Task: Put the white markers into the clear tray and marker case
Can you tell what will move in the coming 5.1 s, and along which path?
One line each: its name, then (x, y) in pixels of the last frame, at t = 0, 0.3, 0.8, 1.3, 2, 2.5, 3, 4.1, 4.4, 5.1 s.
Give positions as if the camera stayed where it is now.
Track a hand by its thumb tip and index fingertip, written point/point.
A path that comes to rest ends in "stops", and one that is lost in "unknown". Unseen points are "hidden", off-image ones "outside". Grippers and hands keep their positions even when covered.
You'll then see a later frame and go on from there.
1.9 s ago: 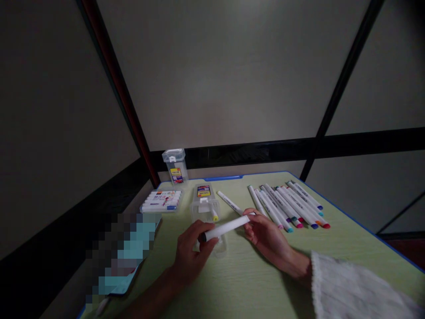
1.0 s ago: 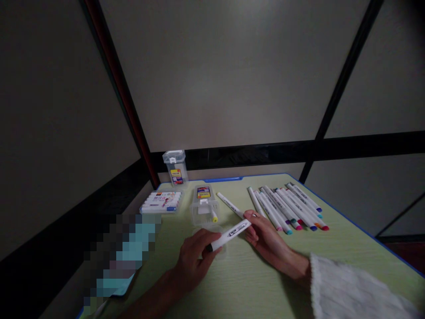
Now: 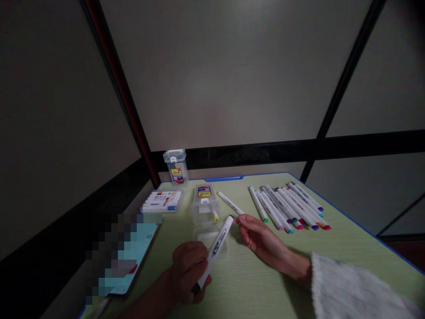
white marker with black end: (216, 248) (214, 242) (211, 237) (210, 221) (210, 215) (209, 212) (209, 210) stops
left hand: (208, 277)/(214, 269) (207, 270)/(214, 264) (208, 261)/(213, 258) (208, 240)/(217, 231) (210, 231)/(218, 223) (214, 232)/(218, 221) (211, 230)/(216, 217) (210, 231)/(213, 213) stops

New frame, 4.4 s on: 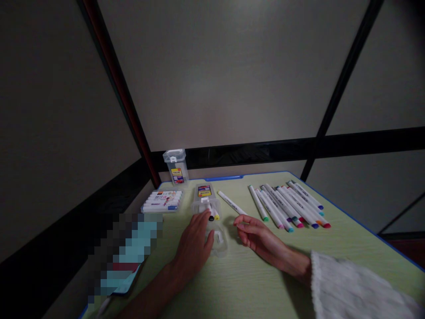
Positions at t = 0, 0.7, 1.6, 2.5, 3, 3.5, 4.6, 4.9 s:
white marker with black end: (209, 208) (208, 208) (208, 208) (208, 206) (208, 206) (208, 207) (219, 204) (219, 204)
left hand: (210, 231)/(214, 212) (210, 231)/(214, 212) (211, 232)/(216, 214) (211, 232)/(215, 212) (210, 231)/(215, 213) (210, 231)/(216, 214) (207, 228)/(212, 214) (207, 227)/(197, 206)
right hand: (237, 226)/(237, 225) (236, 227)/(236, 225) (236, 227)/(236, 226) (236, 228)/(235, 226) (236, 229)/(236, 227) (235, 229)/(236, 227) (247, 220)/(246, 207) (246, 220)/(248, 210)

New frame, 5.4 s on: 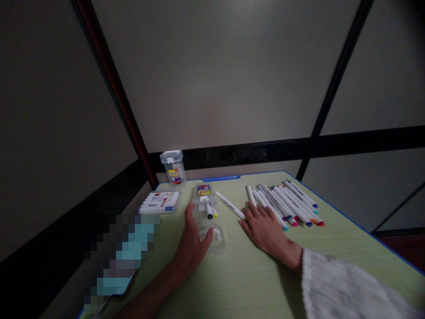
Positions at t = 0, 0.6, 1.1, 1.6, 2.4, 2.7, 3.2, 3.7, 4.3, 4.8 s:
white marker with green end: (251, 196) (248, 199) (245, 200) (252, 202) (243, 204) (241, 206) (237, 206) (240, 197) (230, 206) (227, 217)
clear marker case with open lid: (205, 209) (214, 208) stops
left hand: (209, 229)/(193, 204) (214, 233)/(202, 204) (213, 232)/(201, 205) (213, 233)/(201, 204) (211, 232)/(200, 204) (212, 232)/(200, 204) (211, 231)/(201, 204) (210, 230)/(201, 205) (208, 229)/(204, 207) (208, 230)/(207, 208)
right hand: (242, 221)/(244, 213) (241, 220)/(240, 214) (242, 221)/(242, 219) (240, 222)/(245, 221) (251, 220)/(244, 219) (251, 222)/(242, 220) (254, 227)/(240, 219) (248, 216)/(242, 199) (243, 221)/(234, 209) (239, 224)/(233, 223)

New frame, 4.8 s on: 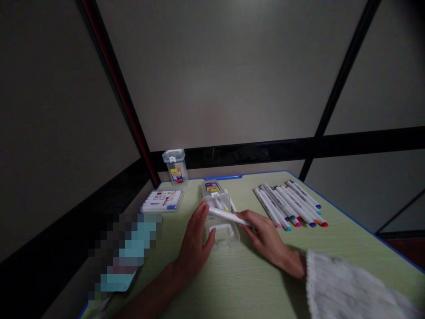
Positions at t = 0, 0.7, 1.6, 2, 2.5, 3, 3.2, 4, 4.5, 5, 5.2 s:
white marker with green end: (229, 216) (230, 221) (231, 227) (230, 228) (232, 225) (230, 221) (231, 221) (234, 229) (233, 228) (235, 228) (233, 231)
left hand: (211, 229)/(210, 206) (209, 225)/(212, 209) (215, 230)/(216, 229) (214, 231)/(214, 229) (215, 230)/(213, 238) (212, 230)/(214, 223) (214, 233)/(217, 225) (224, 249)/(224, 235) (222, 245)/(224, 233) (223, 248)/(225, 239) (223, 250)/(227, 241)
right hand: (242, 223)/(236, 222) (236, 228)/(232, 223) (235, 228)/(236, 228) (235, 224)/(241, 224) (241, 213)/(245, 214) (245, 212)/(250, 207) (246, 210)/(250, 207) (246, 208)/(250, 213) (245, 211)/(249, 210) (245, 210)/(253, 211) (244, 213)/(253, 216)

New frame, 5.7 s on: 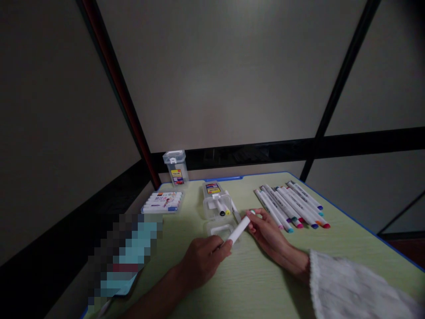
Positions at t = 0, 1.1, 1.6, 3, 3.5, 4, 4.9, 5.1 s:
white marker with green end: (237, 232) (235, 228) (236, 231) (228, 253) (223, 245) (222, 242) (218, 224) (217, 220)
left hand: (228, 252)/(232, 245) (222, 244)/(226, 236) (224, 251)/(230, 242) (243, 297)/(234, 288) (236, 277)/(231, 275) (236, 276)/(232, 270) (223, 248)/(227, 240) (222, 244)/(226, 235)
right hand: (246, 212)/(253, 214) (249, 211)/(256, 211) (248, 211)/(253, 211) (232, 230)/(225, 222) (233, 237)/(235, 244) unknown

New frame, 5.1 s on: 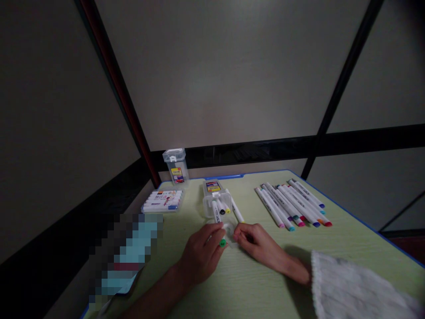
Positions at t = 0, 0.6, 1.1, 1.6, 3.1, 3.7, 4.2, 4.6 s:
white marker with green end: (218, 219) (218, 216) (218, 215) (217, 214) (216, 210) stops
left hand: (223, 243)/(227, 234) (224, 240)/(228, 229) (223, 240)/(227, 227) (222, 238)/(227, 225) (219, 236)/(225, 217) stops

